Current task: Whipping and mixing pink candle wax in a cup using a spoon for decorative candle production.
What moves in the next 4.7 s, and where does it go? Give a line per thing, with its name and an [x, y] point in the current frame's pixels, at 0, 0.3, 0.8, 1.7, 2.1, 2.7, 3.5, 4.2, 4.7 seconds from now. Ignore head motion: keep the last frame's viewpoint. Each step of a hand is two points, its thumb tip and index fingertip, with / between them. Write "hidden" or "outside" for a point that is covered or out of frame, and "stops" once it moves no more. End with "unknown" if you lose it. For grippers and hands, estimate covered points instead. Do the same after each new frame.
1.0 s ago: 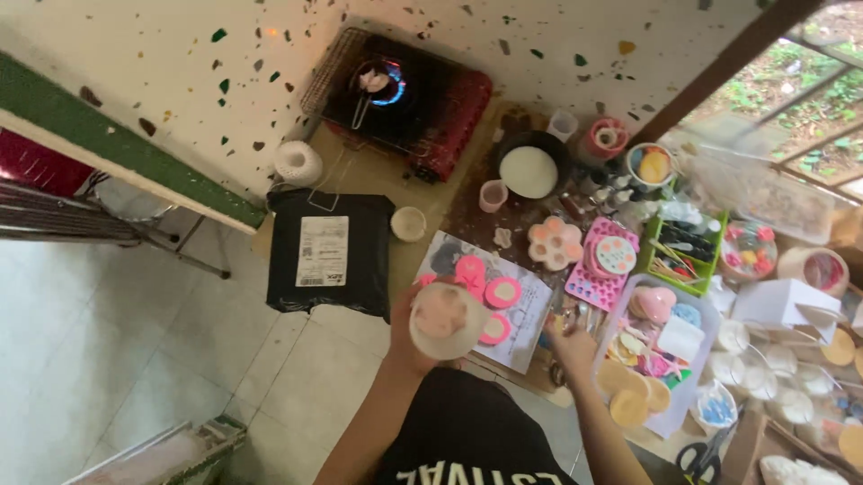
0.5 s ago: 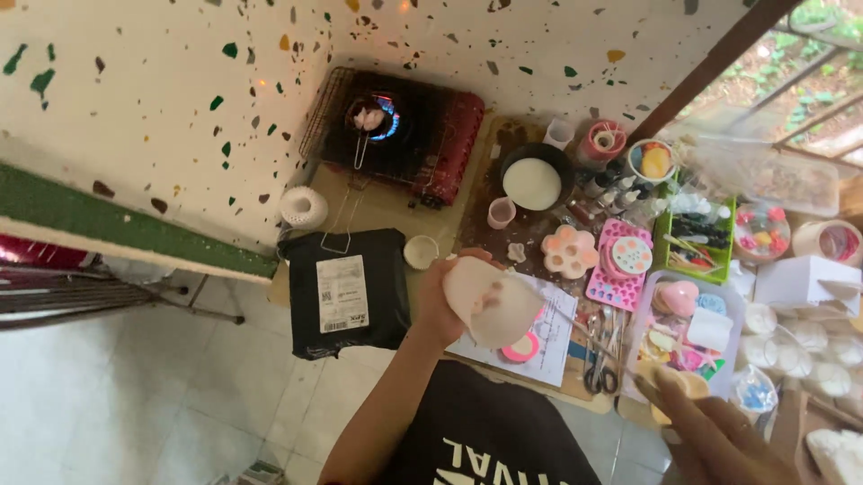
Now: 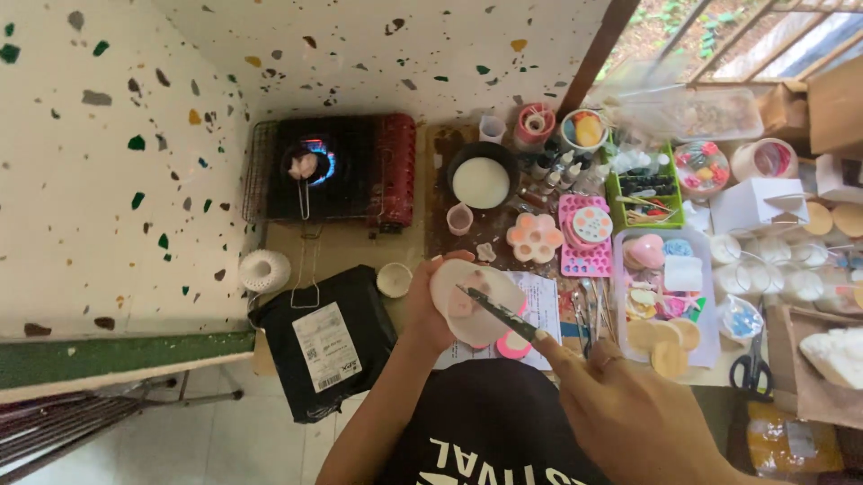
translucent plastic cup with pink wax: [476, 302] [486, 300] [487, 304] [475, 300] [479, 302] [483, 298] [477, 297] [501, 302] [502, 313]
knife with dark wax-stained blade: [510, 319] [506, 318] [504, 317] [500, 312] [501, 324] [494, 320] [504, 320] [505, 336] [515, 341]
left hand: [441, 261]/[468, 256] [447, 263]/[474, 258] [453, 264]/[481, 262] [442, 257]/[470, 255] [450, 254]/[478, 253] [447, 260]/[473, 256] [442, 259]/[471, 258] [457, 273]/[478, 265] [469, 279]/[482, 277]
right hand: [564, 386]/[543, 335] [559, 394]/[534, 333] [551, 393]/[530, 332] [543, 387]/[530, 323] [546, 403]/[530, 339] [523, 392]/[514, 336] [547, 400]/[542, 344] [535, 406]/[524, 331] [565, 390]/[535, 335]

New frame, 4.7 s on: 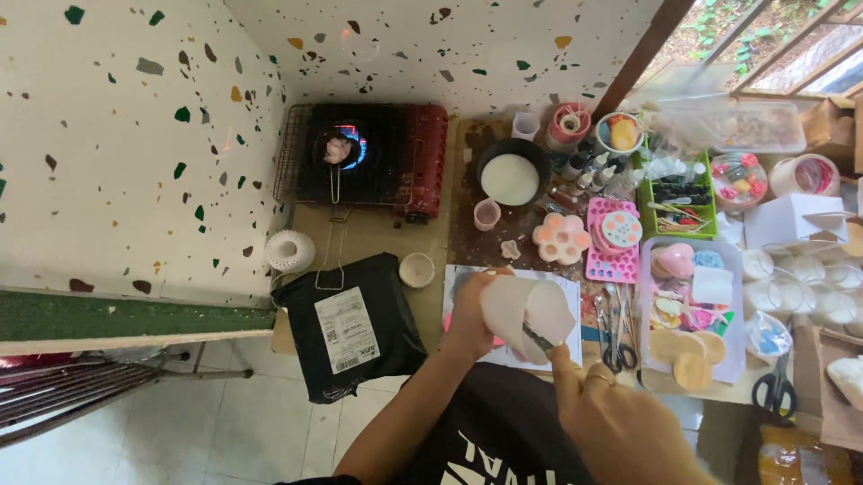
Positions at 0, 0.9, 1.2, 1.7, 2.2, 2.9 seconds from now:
translucent plastic cup with pink wax: [526, 315] [516, 324] [535, 327] [530, 328] [497, 295] [511, 294]
knife with dark wax-stained blade: [542, 344] [546, 337] [548, 346] [544, 335] [541, 332] [569, 336]
left hand: [494, 279]/[507, 277] [491, 277]/[518, 283] [497, 288]/[514, 291] [504, 290]/[521, 298] [481, 266]/[506, 268] [478, 258]/[503, 259]
right hand: [593, 397]/[564, 339] [595, 403]/[579, 341] [575, 402]/[568, 347] [575, 393]/[560, 342] [588, 379]/[575, 344] [632, 383]/[616, 353]

